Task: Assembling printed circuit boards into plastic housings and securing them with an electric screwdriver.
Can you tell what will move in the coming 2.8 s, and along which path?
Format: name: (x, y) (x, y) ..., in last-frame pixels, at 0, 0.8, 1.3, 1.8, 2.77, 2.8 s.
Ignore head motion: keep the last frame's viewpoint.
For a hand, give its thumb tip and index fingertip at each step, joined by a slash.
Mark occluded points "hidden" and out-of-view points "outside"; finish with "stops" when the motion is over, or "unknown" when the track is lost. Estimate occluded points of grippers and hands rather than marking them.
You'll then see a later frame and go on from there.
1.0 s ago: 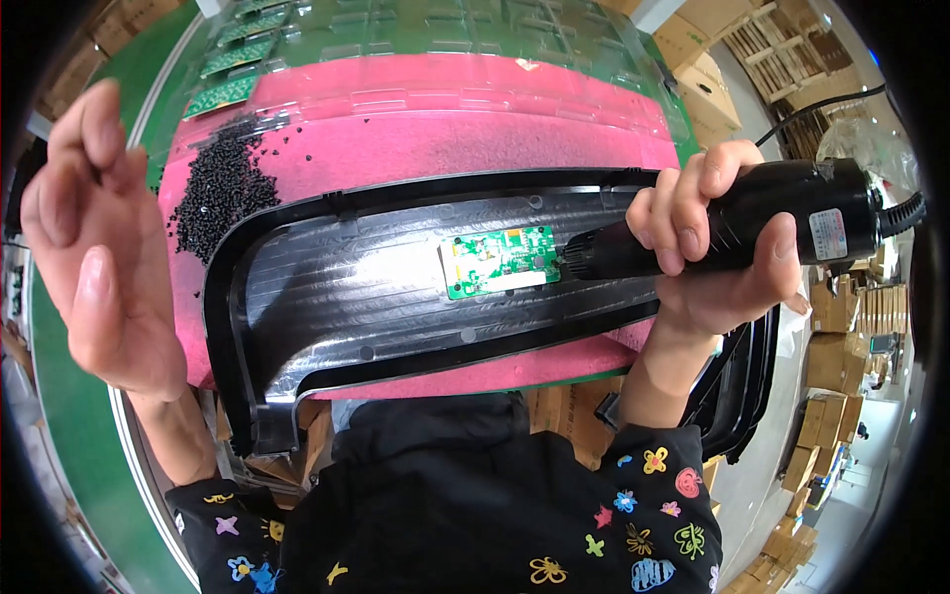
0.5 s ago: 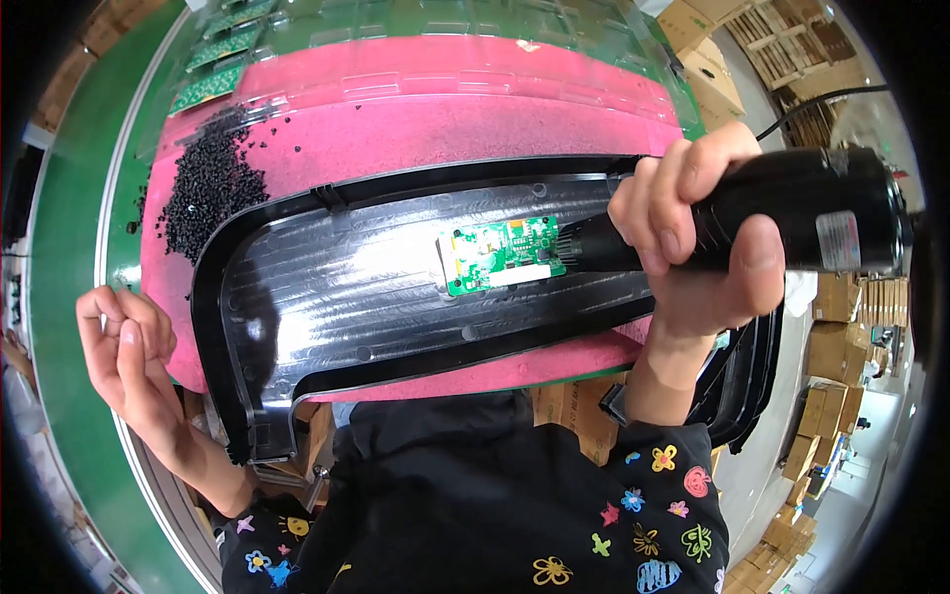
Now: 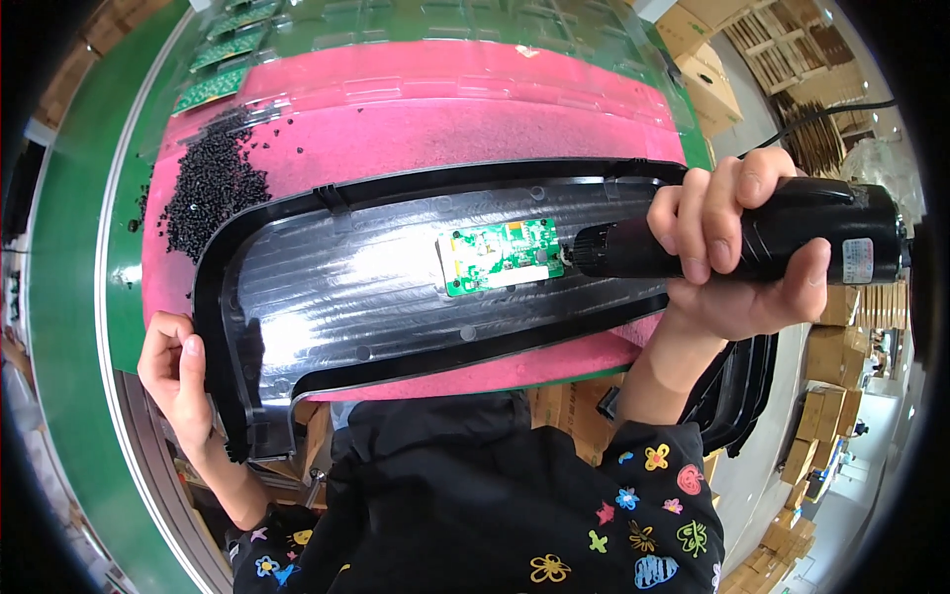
black electric screwdriver: (742, 238) (732, 272) (749, 307) (742, 300) (745, 225) (742, 224)
small black screw: hidden hidden (535, 287) (565, 267) hidden hidden
left hand: (194, 330)/(188, 345) (216, 332)/(195, 337) (477, 296)/(498, 269) (485, 261)/(504, 244) (444, 297)/(488, 225) (444, 296)/(487, 227)
right hand: (840, 261)/(755, 169) (869, 337)/(816, 229) (906, 390)/(898, 291) (882, 396)/(874, 308) (834, 245)/(736, 174) (833, 246)/(735, 176)

